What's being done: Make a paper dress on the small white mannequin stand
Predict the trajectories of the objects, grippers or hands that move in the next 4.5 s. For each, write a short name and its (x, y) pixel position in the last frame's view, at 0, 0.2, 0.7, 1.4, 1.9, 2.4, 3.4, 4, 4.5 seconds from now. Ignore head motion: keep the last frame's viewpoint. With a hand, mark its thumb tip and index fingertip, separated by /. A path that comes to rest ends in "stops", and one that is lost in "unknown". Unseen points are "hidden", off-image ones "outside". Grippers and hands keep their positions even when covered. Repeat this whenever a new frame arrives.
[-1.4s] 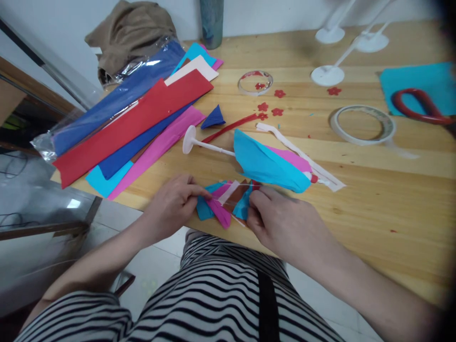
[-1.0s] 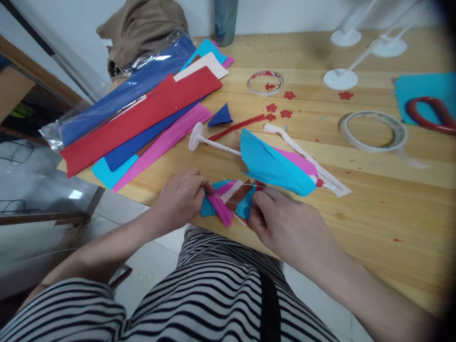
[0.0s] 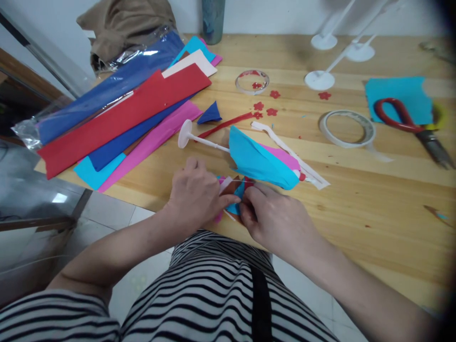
right hand: (244, 202)/(245, 205) (244, 203)/(244, 205) (245, 204)/(247, 210) (272, 202)/(265, 211) (262, 213)/(248, 214) (256, 215)/(245, 214) (260, 207)/(258, 214) (260, 215)/(243, 205) (258, 213)/(241, 209)

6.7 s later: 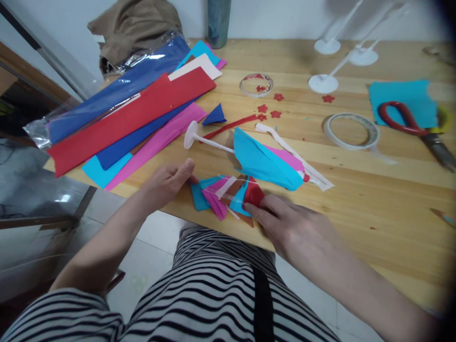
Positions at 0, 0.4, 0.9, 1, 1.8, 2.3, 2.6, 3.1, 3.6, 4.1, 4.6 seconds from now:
multicolored pleated paper fan skirt: (228, 195) (236, 192) (246, 194) (248, 195) (249, 194) (243, 193) (241, 193) (244, 192) (239, 192) (228, 196) (229, 207)
left hand: (193, 159)/(192, 187) (233, 239)/(216, 223) (247, 229)/(222, 223) (246, 230)/(223, 222) (245, 234)/(222, 221) (242, 219)/(226, 224) (238, 216)/(220, 221) (242, 233)/(221, 222) (228, 222)/(216, 221) (209, 189)/(201, 188) (216, 198)/(219, 194)
right hand: (260, 211)/(247, 211) (255, 210)/(247, 208) (257, 212)/(246, 206) (259, 212)/(246, 206) (272, 217)/(253, 221) (267, 220)/(243, 217) (265, 220)/(244, 217) (277, 217)/(260, 219) (266, 219)/(247, 218) (261, 201)/(259, 199) (262, 204)/(253, 200)

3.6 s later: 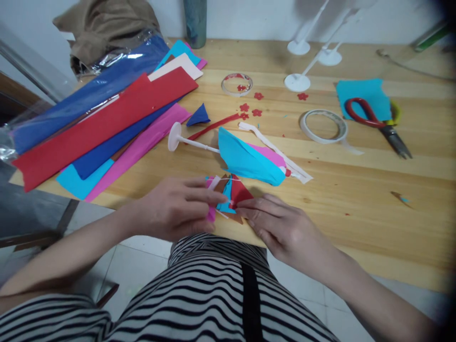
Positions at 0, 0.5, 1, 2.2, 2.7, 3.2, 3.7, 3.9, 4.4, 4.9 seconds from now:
multicolored pleated paper fan skirt: (226, 193) (217, 197) (217, 209) (262, 187) (246, 204) (244, 204) (243, 211) (253, 222) (254, 215) (251, 219)
left hand: (216, 225)/(205, 224) (197, 192)/(189, 190) (204, 200)/(207, 196) (253, 175)/(241, 173) (240, 186)/(234, 186) (231, 195)/(240, 188) (228, 199)/(241, 198) (242, 209)/(249, 217) (248, 205)/(248, 215) (231, 192)/(256, 171)
right hand: (253, 217)/(235, 217) (249, 199)/(246, 197) (249, 202)/(240, 200) (314, 190)/(252, 164) (280, 205)/(267, 181) (266, 205)/(262, 203) (270, 207)/(264, 195) (260, 209)/(257, 196) (261, 196)/(260, 209) (261, 208)/(263, 229)

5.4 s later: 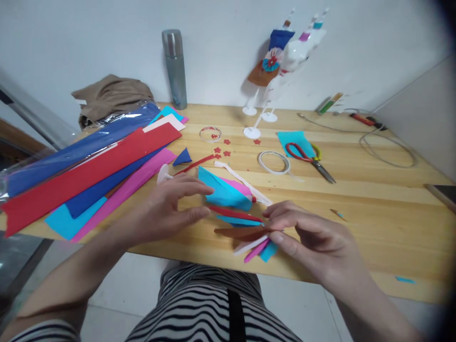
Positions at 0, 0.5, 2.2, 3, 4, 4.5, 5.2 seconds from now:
multicolored pleated paper fan skirt: (244, 235) (227, 234) (215, 248) (219, 239) (220, 247) stops
left hand: (211, 209)/(215, 195) (235, 224)/(223, 230) (212, 223)/(206, 232) (210, 218)/(207, 230) (205, 219)/(214, 227) (206, 220)/(206, 228) (201, 217)/(216, 206)
right hand: (267, 230)/(272, 238) (238, 229)/(236, 235) (231, 233)/(225, 236) (236, 223)/(227, 224) (219, 220)/(221, 231) (220, 220)/(213, 228) (222, 222)/(221, 232)

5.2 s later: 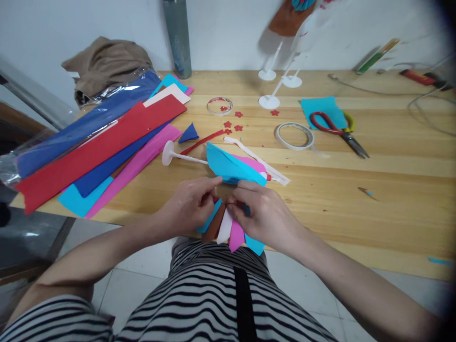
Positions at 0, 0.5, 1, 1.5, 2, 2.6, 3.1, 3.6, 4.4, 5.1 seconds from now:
multicolored pleated paper fan skirt: (227, 226) (224, 214) (229, 212) (222, 210) stops
white mannequin stand with blue and pink paper dress: (232, 166) (232, 166) (232, 166) (232, 166) (232, 166) (232, 166) (237, 167) (236, 169) (240, 166) (266, 89)
long white paper strip: (256, 157) (256, 157) (256, 157) (256, 156) (252, 154) (265, 144) (263, 140) stops
left hand: (210, 195)/(225, 185) (211, 198)/(224, 202) (212, 198)/(213, 204) (201, 195)/(195, 206) (208, 172)/(203, 186) (239, 149)/(243, 151) (239, 160)/(244, 160) (245, 163)/(240, 163) (239, 174)/(232, 169) (264, 105)/(256, 99)
right hand: (232, 200)/(231, 211) (233, 199)/(223, 194) (250, 191)/(238, 188) (291, 161)/(297, 184) (275, 169)/(281, 176) (286, 160)/(280, 156) (257, 176)/(250, 166) (248, 171)/(242, 166) (255, 165)/(248, 166) (276, 137)/(265, 120)

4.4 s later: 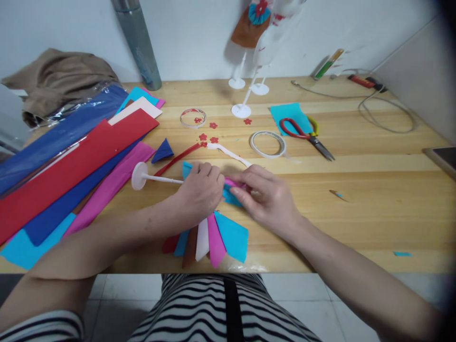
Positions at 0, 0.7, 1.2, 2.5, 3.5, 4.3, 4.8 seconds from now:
white mannequin stand with blue and pink paper dress: (217, 186) (226, 117) (208, 108) (203, 108) (251, 98) (237, 100) (251, 89)
left hand: (219, 190)/(212, 186) (228, 131)/(221, 122) (212, 124)/(201, 122) (214, 107)/(215, 112) (211, 127)/(224, 109) (218, 111)/(213, 110) (223, 126)/(240, 118)
right hand: (231, 186)/(225, 186) (244, 164)/(233, 144) (206, 131)/(215, 148) (213, 108)/(215, 109) (270, 98)/(272, 95) (255, 106)/(263, 100) (277, 89)/(275, 83)

